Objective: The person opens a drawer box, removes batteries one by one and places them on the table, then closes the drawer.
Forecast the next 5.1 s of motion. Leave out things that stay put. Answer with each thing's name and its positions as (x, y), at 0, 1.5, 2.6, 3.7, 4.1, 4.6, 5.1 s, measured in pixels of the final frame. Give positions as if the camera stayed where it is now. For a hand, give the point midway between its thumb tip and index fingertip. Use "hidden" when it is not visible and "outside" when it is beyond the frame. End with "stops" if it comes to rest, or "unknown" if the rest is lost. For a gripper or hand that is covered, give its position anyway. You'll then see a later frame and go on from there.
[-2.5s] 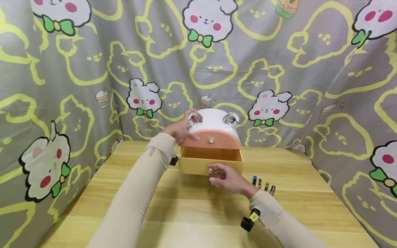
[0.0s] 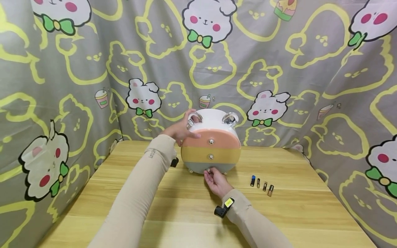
gray-green drawer: (210, 168) (210, 180) (211, 184) stops
right hand: (209, 170) (207, 191) (210, 197) (208, 200) (205, 194) (207, 179) (209, 168)

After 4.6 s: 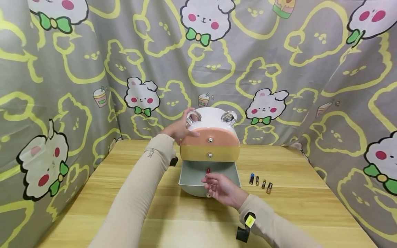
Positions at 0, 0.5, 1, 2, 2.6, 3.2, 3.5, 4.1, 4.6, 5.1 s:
right hand: (206, 177) (208, 166) (208, 165) (211, 178) (209, 178) (210, 184) (212, 184) (216, 183) (212, 178) (210, 176)

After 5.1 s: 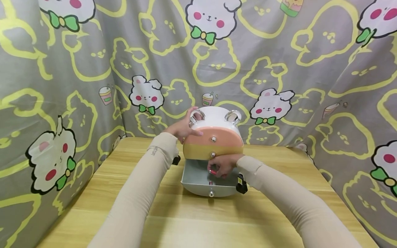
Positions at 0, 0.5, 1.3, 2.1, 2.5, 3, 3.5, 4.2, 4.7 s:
red battery: (213, 172) (215, 170) (222, 167) (235, 164) (243, 165) (254, 163) (256, 167) (254, 170) (252, 172)
right hand: (213, 175) (215, 174) (222, 171) (235, 167) (242, 166) (252, 168) (256, 171) (252, 173) (251, 175)

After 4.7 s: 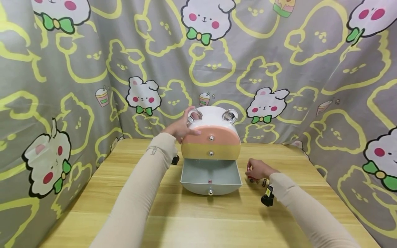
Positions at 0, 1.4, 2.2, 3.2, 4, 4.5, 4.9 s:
red battery: (249, 170) (245, 175) (244, 177) hidden (244, 180) stops
right hand: (248, 173) (246, 177) (244, 180) (244, 177) (242, 171) (231, 169) (219, 171)

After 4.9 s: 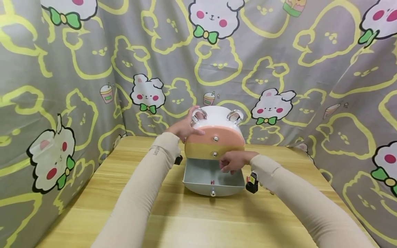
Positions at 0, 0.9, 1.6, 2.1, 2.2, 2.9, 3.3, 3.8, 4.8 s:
right hand: (223, 172) (211, 182) (217, 187) (213, 186) (213, 188) (210, 187) (211, 186) (212, 184) (214, 179)

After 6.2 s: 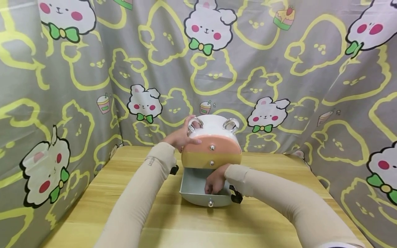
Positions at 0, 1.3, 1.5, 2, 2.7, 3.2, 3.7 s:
red battery: (210, 192) hidden hidden hidden (217, 191) (220, 185) (218, 184)
right hand: (215, 198) (212, 198) (210, 199) (215, 198) (217, 195) (218, 186) (215, 184)

